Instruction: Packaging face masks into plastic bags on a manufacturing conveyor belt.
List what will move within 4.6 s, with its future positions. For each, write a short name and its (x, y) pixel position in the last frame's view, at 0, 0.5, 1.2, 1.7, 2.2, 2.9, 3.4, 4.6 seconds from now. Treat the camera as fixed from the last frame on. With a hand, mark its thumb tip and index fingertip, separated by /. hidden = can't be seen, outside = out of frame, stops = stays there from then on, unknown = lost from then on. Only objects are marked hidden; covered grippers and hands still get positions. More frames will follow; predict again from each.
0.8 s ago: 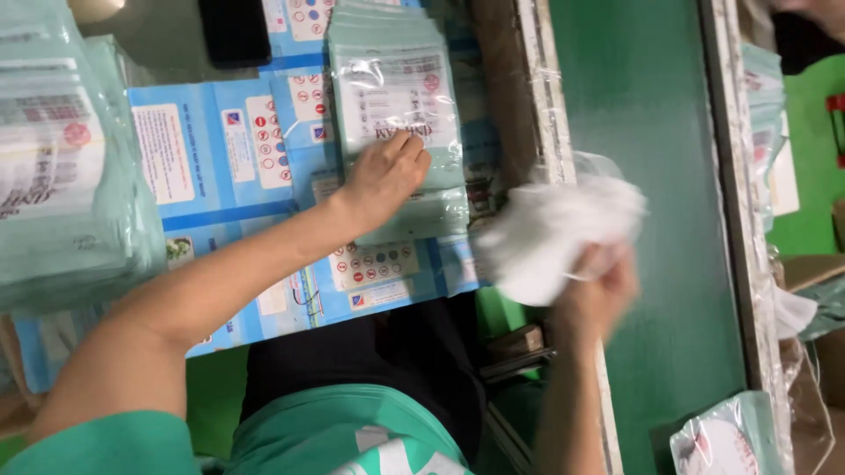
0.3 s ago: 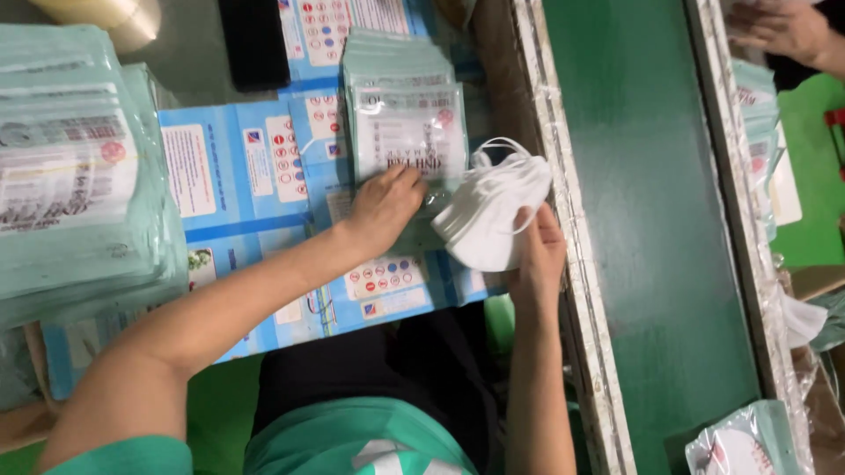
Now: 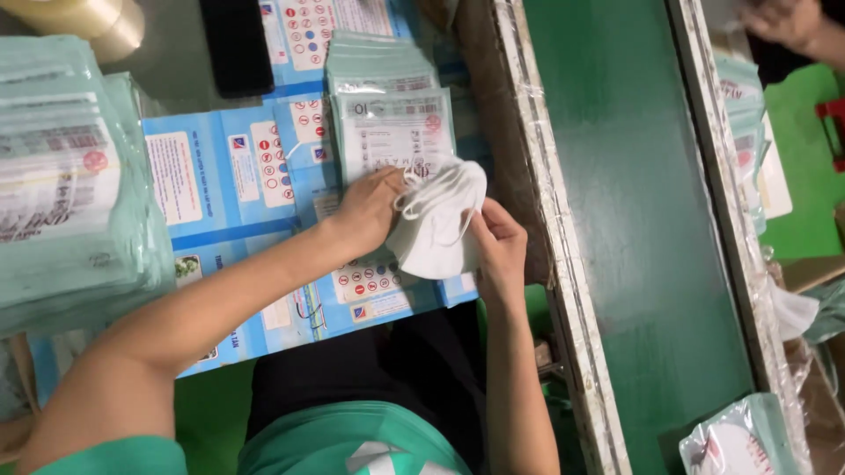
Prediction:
stack of white face masks: (438, 219) (435, 220) (436, 227) (464, 225) (450, 212) (460, 213) (477, 290) (744, 431)
pale green printed plastic bag: (396, 152) (399, 150) (405, 150) (464, 160) (426, 155) (469, 212) (489, 268) (740, 417)
left hand: (393, 198)/(405, 195) (401, 198)/(416, 190) (411, 197)/(418, 194) (443, 236)/(435, 214) (459, 242)/(454, 216) (501, 313)/(518, 293) (479, 234)/(486, 230) (527, 274)/(540, 236)
right hand: (473, 211)/(467, 197) (468, 210)/(466, 198) (467, 223)/(470, 217) (500, 226)/(510, 210) (491, 239)/(504, 219) (526, 258)/(536, 242) (597, 271)/(606, 266) (602, 181)/(656, 99)

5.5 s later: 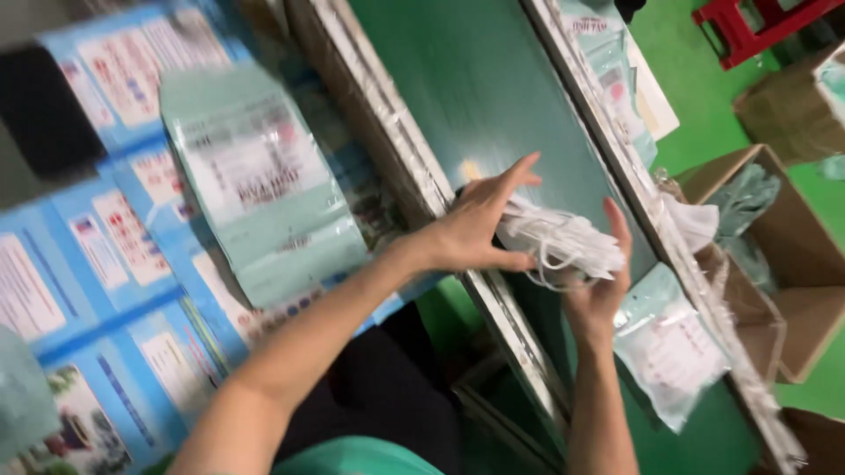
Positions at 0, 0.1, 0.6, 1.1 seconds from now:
stack of white face masks: (560, 241) (561, 234) (550, 232) (541, 228)
left hand: (527, 271)/(532, 153) (528, 280)/(535, 159) (517, 241)/(531, 165) (275, 213)/(279, 207)
right hand: (550, 247)/(599, 200) (549, 251)/(605, 198) (570, 246)/(562, 219) (578, 233)/(595, 204)

